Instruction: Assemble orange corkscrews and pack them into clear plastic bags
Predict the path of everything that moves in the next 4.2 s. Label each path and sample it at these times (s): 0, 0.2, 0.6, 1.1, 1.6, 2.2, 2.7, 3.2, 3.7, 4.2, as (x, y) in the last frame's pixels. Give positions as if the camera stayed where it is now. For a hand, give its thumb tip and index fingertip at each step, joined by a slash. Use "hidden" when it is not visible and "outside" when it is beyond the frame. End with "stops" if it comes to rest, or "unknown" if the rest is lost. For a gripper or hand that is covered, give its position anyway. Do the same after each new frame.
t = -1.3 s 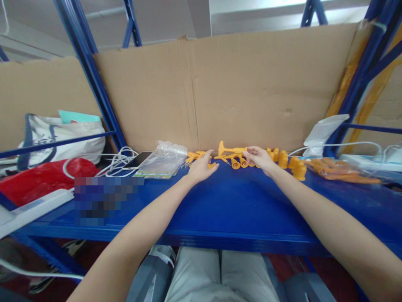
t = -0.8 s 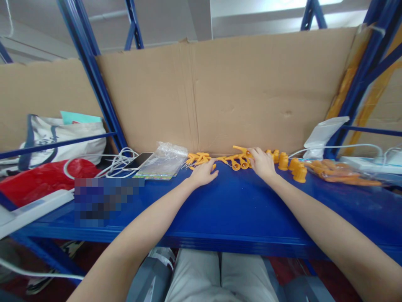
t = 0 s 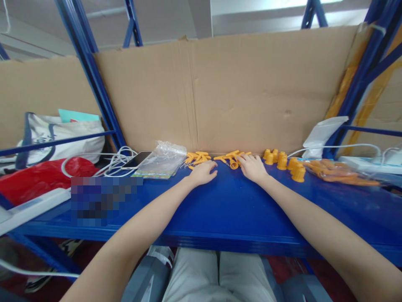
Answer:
clear plastic bag with colorful header: (161, 161) (161, 161) (161, 161) (161, 161) (161, 161) (162, 160) (177, 160) (195, 161) (216, 163) (216, 166)
left hand: (215, 171)/(217, 167) (218, 170)/(224, 165) (222, 168)/(225, 164) (216, 164)/(218, 162) (215, 160)/(216, 161) (182, 161)/(180, 155) unknown
right hand: (242, 163)/(236, 158) (242, 165)/(236, 157) (242, 168)/(233, 157) (242, 169)/(232, 158) (241, 169)/(235, 157) (241, 169)/(237, 158) (241, 169)/(237, 159) (241, 169)/(237, 159) (244, 168)/(240, 157) (252, 164)/(249, 155)

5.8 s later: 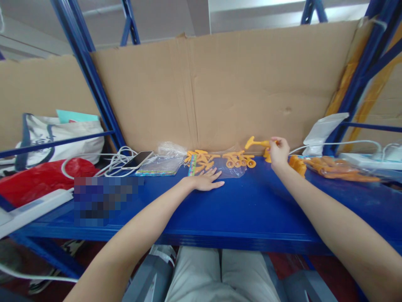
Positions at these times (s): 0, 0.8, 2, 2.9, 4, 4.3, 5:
clear plastic bag with colorful header: hidden (218, 163) (217, 160) (217, 162) (219, 167) (221, 158) (227, 155)
orange corkscrew: (259, 143) (250, 157) (245, 161) (241, 159) (232, 163) (233, 154) (227, 159)
right hand: (268, 140)/(266, 137) (257, 146)/(253, 146) (254, 151)/(254, 152) (250, 153)/(250, 152) (240, 159)/(239, 157) (244, 154)/(242, 151) (237, 159)/(234, 158)

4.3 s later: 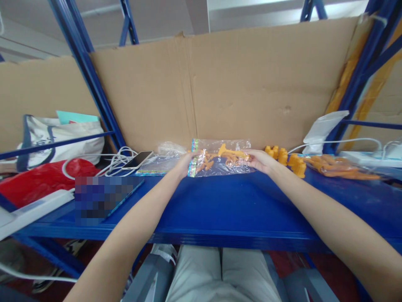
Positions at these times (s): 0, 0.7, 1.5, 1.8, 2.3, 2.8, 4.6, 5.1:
clear plastic bag with colorful header: (220, 158) (227, 155) (231, 160) (230, 162) (231, 163) (229, 164) (222, 167) (221, 164)
orange corkscrew: (233, 154) (227, 158) (219, 164) (219, 163) (218, 167) (217, 169) (212, 171) (210, 169)
left hand: (201, 154)/(205, 152) (202, 154)/(209, 153) (205, 156)/(212, 154) (204, 155)/(211, 153) (210, 157)/(215, 156) (211, 161)/(214, 158) (202, 164)/(206, 163) (202, 161)/(203, 162)
right hand: (243, 153)/(241, 150) (236, 158)/(234, 157) (228, 162)/(225, 160) (228, 161)/(226, 160) (226, 170)/(221, 166) (230, 161)/(227, 163) (267, 150)/(265, 148) (265, 143)/(264, 143)

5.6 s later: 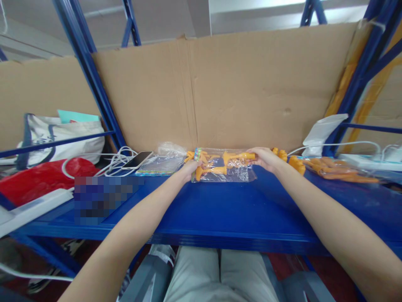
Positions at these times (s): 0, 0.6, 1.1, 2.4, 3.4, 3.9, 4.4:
clear plastic bag with colorful header: (224, 165) (228, 171) (229, 174) (229, 176) (216, 165) stops
orange corkscrew: (212, 171) (219, 176) (222, 180) (222, 180) (210, 171) stops
orange corkscrew: (239, 157) (224, 162) (224, 161) (222, 163) (207, 157) stops
orange corkscrew: hidden hidden hidden hidden (247, 165) (252, 169) (256, 164)
left hand: (203, 163)/(206, 163) (209, 163)/(213, 166) (213, 161)/(216, 164) (216, 164)/(217, 166) (202, 160)/(203, 158) stops
right hand: (247, 153)/(246, 152) (233, 159)/(230, 157) (231, 159)/(230, 159) (228, 166)/(232, 167) (245, 168)/(239, 161) (254, 161)/(249, 163) (262, 166)/(257, 164)

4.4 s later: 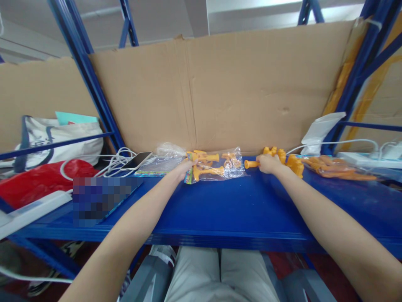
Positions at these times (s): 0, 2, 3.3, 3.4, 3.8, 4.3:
clear plastic bag with colorful header: (215, 165) (222, 175) (226, 180) stops
orange corkscrew: (209, 172) (215, 180) (220, 184) stops
orange corkscrew: (206, 158) (215, 170) (219, 172) stops
orange corkscrew: (255, 164) (238, 163) (233, 167) (233, 167) (231, 168) (232, 171)
left hand: (201, 161)/(203, 157) (206, 169)/(211, 167) stops
right hand: (261, 165)/(256, 164) (245, 164)/(242, 165) (237, 170)/(239, 171) (237, 169)/(237, 169) (239, 164)/(234, 160) (244, 169)/(249, 170)

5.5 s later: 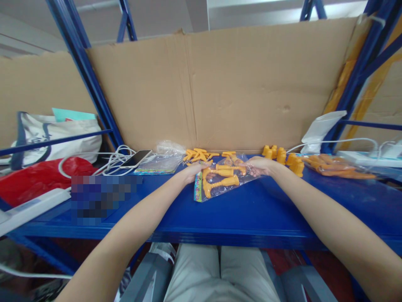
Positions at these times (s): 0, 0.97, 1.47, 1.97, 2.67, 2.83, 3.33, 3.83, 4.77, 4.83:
left hand: (211, 166)/(214, 165) (206, 159)/(213, 158) (206, 161)/(212, 159) (208, 163)/(214, 162) (209, 166)/(211, 161) (208, 162)/(205, 154) (222, 169)/(222, 162) (217, 164)/(218, 158) (203, 156)/(208, 157) (204, 157)/(209, 158)

